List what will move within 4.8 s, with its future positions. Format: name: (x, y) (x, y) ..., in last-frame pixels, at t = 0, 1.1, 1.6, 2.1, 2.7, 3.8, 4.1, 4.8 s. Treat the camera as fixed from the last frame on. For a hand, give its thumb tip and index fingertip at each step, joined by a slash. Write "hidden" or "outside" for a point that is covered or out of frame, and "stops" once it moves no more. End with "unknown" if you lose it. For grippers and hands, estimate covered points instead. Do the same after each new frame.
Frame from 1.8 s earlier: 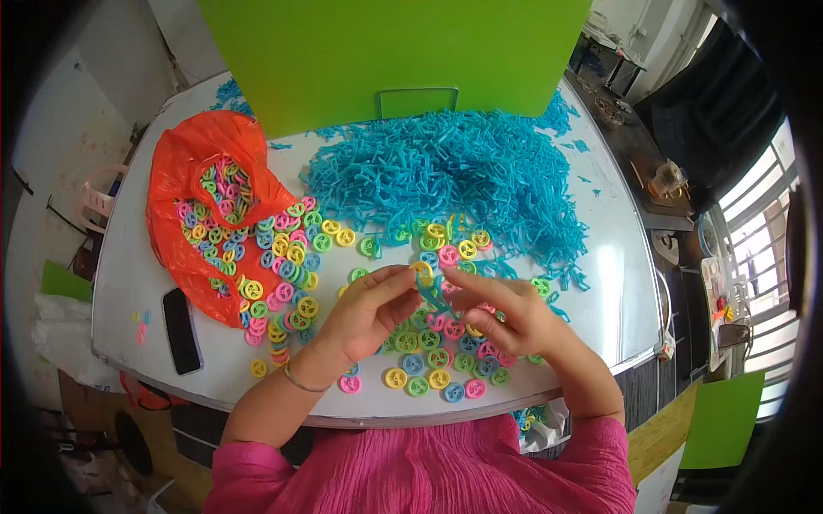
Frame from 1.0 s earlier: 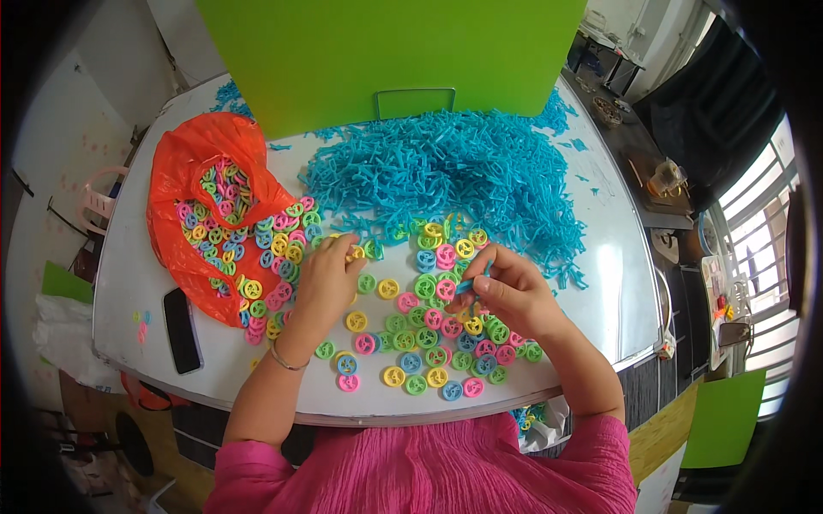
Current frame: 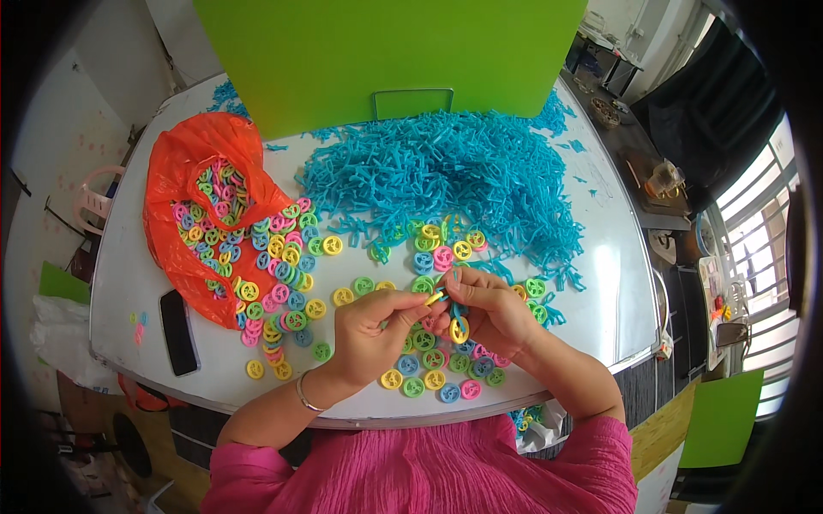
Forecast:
yellow plastic wheel: (459, 330) (454, 301) (532, 392) (454, 338) (555, 420) hidden hidden hidden
blue plastic clip: (455, 306) (462, 290) (463, 312) (463, 332) hidden hidden hidden hidden
yellow plastic wheel: (435, 297) (455, 295) (533, 389) (453, 336) (565, 416) hidden hidden hidden
yellow plastic wheel: (343, 297) (343, 297) (343, 297) (343, 297) (344, 290) (415, 285) (416, 297) (426, 309)
blue plastic clip: hidden hidden hidden hidden hidden (460, 280) (457, 300) (452, 303)
left hand: (420, 307)/(426, 299) (380, 262)/(380, 248) (354, 284)/(342, 258) (457, 358)/(449, 316) (352, 299)/(339, 278) (409, 282)/(424, 280) (409, 288)/(419, 301) (417, 298)/(424, 321)
right hand: (455, 276)/(439, 287) (479, 274)/(471, 274) (545, 387)/(537, 375) (474, 331)/(468, 322) (558, 436)/(540, 420) (471, 298)/(445, 263) (461, 298)/(447, 292) (440, 307)/(445, 302)

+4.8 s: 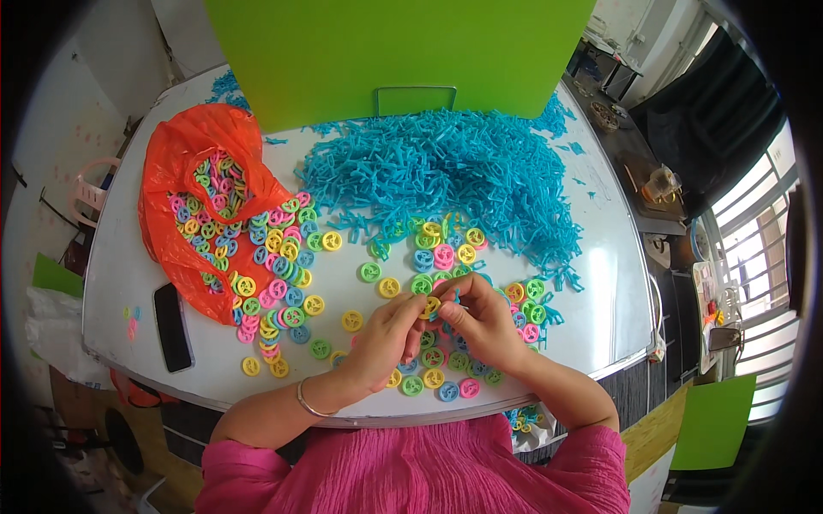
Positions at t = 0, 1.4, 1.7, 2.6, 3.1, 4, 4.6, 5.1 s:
yellow plastic wheel: (430, 307) (441, 313) (443, 301) (424, 306) (475, 295) (482, 291) hidden hidden
blue plastic clip: (453, 302) (463, 306) (461, 318) (446, 307) (499, 278) (493, 266) (466, 300) (462, 302)
yellow plastic wheel: (431, 229) (431, 229) (431, 229) (431, 229) (436, 233) (430, 239) (443, 298) (443, 296)
left hand: (418, 296)/(425, 319) (424, 305)/(437, 323) (428, 297)/(425, 310) (417, 289)/(426, 302) (423, 250)/(422, 233) (425, 246)/(425, 239) (436, 298)/(430, 307) (432, 297)/(433, 308)
right hand: (442, 306)/(446, 300) (450, 301)/(461, 305) (458, 284)/(460, 296) (472, 329)/(440, 316) (503, 288)/(501, 276) (479, 269)/(470, 258) (454, 305)/(441, 289) (451, 314)/(447, 299)

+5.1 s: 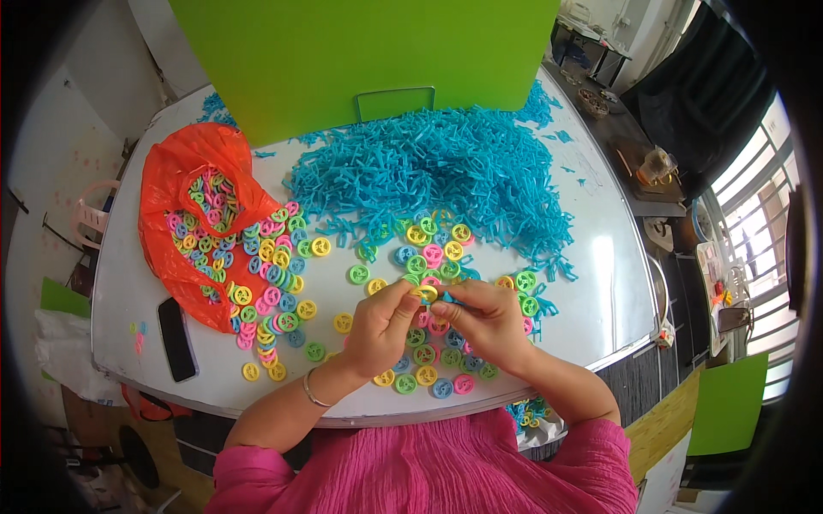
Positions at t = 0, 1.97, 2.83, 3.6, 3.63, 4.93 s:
yellow plastic wheel: (343, 323) (412, 296) (409, 302) (413, 311) (413, 310) (419, 307)
left hand: (417, 295)/(420, 306) (404, 278)/(417, 296) (402, 286)/(410, 316) (397, 290)/(415, 311) (398, 290)/(414, 313) (407, 286)/(424, 317)
right hand: (437, 311)/(432, 296) (447, 287)/(433, 281) (428, 300)/(421, 291) (436, 296)/(432, 286) stops

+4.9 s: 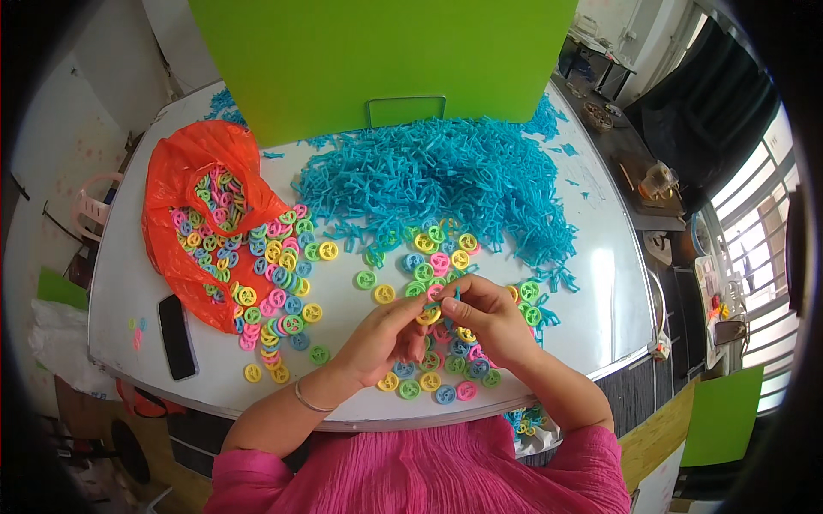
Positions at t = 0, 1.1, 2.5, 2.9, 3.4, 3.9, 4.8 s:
yellow plastic wheel: (428, 314) (436, 307) (466, 301) (434, 325) (430, 332) (443, 326) (470, 312)
blue plastic clip: (455, 299) (463, 321) (479, 275) (444, 300) (446, 302) (444, 309) (481, 303)
yellow plastic wheel: (385, 294) (385, 294) (391, 281) (423, 295) (430, 299) (431, 303) (471, 306)
left hand: (415, 292)/(430, 323) (431, 317)/(439, 298) (397, 294)/(392, 281) (417, 299)/(417, 291) (417, 299)/(420, 295) (417, 304)/(420, 297) (340, 251)/(329, 230)
right hand: (448, 301)/(442, 299) (460, 290)/(455, 284) (469, 281)/(463, 270) (438, 313)/(435, 294) (438, 314)/(433, 295) (442, 320)/(440, 289) (496, 316)/(487, 297)

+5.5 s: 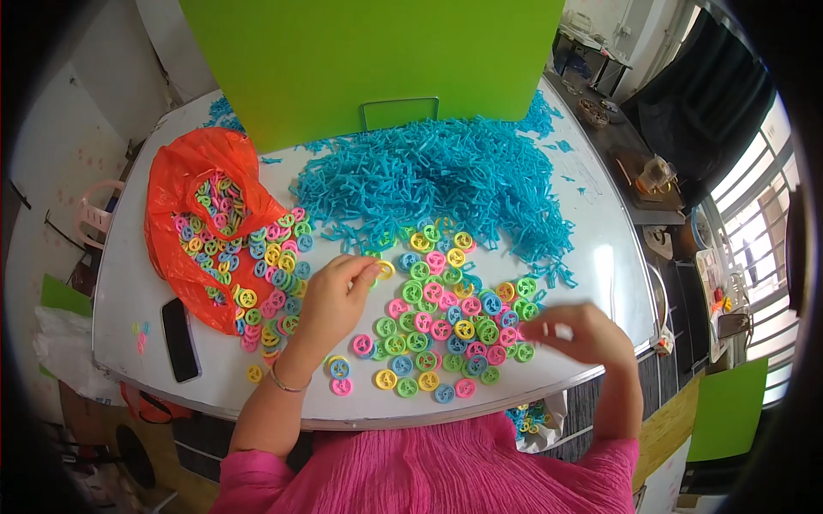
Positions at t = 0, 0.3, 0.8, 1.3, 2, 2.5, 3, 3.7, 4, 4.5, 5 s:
yellow plastic wheel: (383, 269) (414, 291) (415, 287) (417, 284) (402, 271) (383, 258) (403, 273) (411, 285) (407, 285) (412, 293) (412, 294)
blue plastic clip: hidden hidden (459, 245) (436, 269) (418, 293) (426, 273) (424, 285) (425, 308) (428, 310) (420, 324) (413, 325)
left hand: (376, 271)/(374, 264) (405, 294)/(406, 284) (407, 288)/(412, 284) (403, 279)/(418, 277) (393, 275)/(408, 269) (370, 260)/(385, 256) (386, 273)/(403, 269) (399, 284)/(403, 289) (398, 285)/(398, 288) (406, 293)/(403, 298) (406, 293)/(403, 292)
right hand: (536, 344)/(525, 327) (468, 232)/(459, 217) (459, 247)/(444, 237) (443, 273)/(430, 268) (435, 275)/(426, 253) (440, 286)/(429, 251) (425, 301)/(418, 251) (431, 286)/(419, 276) (436, 284)/(420, 276) (428, 301)/(414, 288) (418, 306)/(405, 284)

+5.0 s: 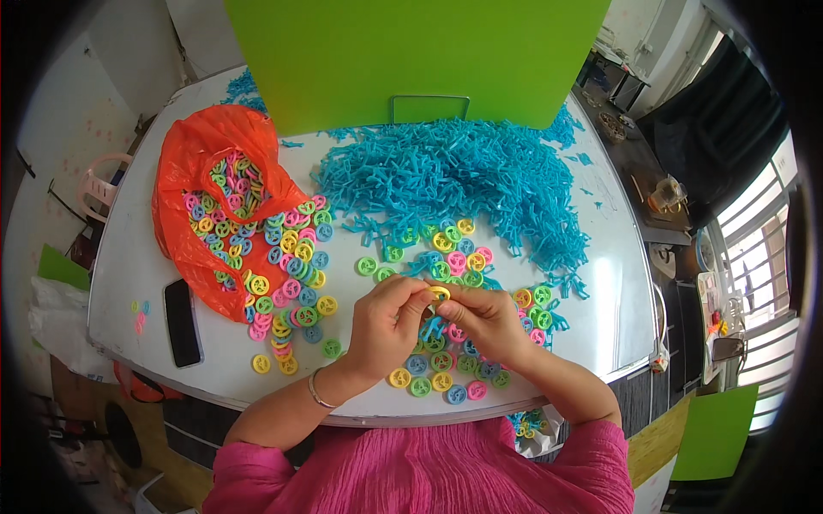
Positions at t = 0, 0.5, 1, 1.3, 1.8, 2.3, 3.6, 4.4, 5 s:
yellow plastic wheel: (438, 294) (442, 296) (446, 290) (428, 273) (481, 278) (509, 270) (454, 287) (477, 267) (473, 275)
blue plastic clip: (433, 325) (430, 328) (426, 315) (424, 306) (503, 272) (528, 239) (467, 273) (489, 256) (487, 264)
yellow plastic wheel: hidden hidden hidden hidden hidden (456, 292) (434, 277) (154, 298) (151, 308)
left hand: (430, 292)/(427, 291) (429, 292)/(429, 291) (436, 293)/(445, 283) (416, 272)/(429, 273) (386, 280)/(380, 268) (444, 303)/(448, 290) (421, 273)/(427, 268) (145, 294)/(140, 294) (332, 306)/(335, 287)
right hand: (441, 306)/(428, 283) (440, 317)/(449, 250) (449, 308)/(456, 249) (449, 326)/(444, 268) (497, 281)/(499, 266) (527, 242)/(523, 235) (476, 260)/(461, 267) (500, 244)/(485, 245) (496, 248)/(482, 252)

